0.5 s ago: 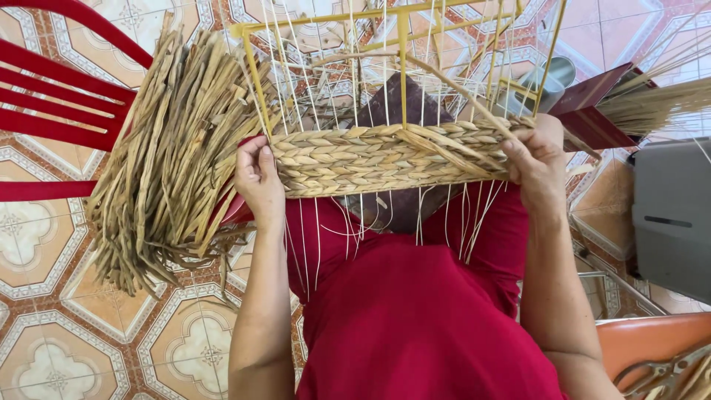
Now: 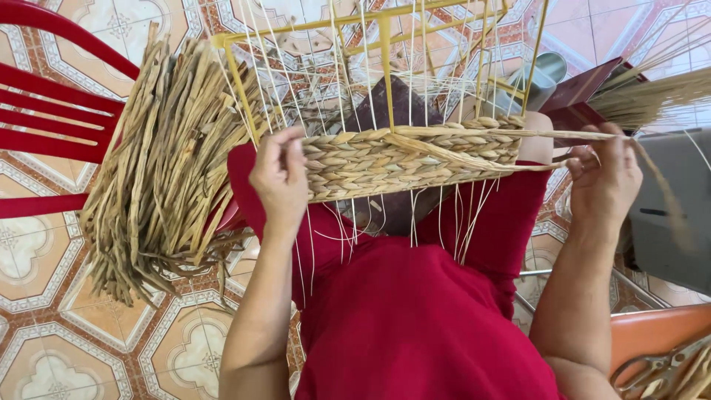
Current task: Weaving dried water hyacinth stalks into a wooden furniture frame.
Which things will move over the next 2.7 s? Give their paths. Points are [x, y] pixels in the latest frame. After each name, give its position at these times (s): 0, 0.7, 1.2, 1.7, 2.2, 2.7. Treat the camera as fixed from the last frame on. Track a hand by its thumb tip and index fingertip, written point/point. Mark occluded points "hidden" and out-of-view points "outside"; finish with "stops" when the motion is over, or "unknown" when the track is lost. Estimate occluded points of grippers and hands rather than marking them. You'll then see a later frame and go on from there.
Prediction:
long dried water hyacinth stalk: [567, 134] [525, 50] [501, 71] [469, 126] [464, 126] [529, 138]
short dried water hyacinth stalk: [480, 162] [496, 136] [445, 160] [475, 167] [468, 143] [480, 94]
left hand: [297, 140]/[298, 129] [413, 119]/[407, 112] [408, 116]/[407, 117] [420, 116]/[428, 113] [422, 118]/[424, 113] [424, 117]/[420, 110]
right hand: [612, 140]/[605, 132] [456, 134]/[451, 127] [491, 83]/[482, 83] [478, 126]/[485, 114] [464, 152]/[468, 139] [436, 98]/[441, 86]

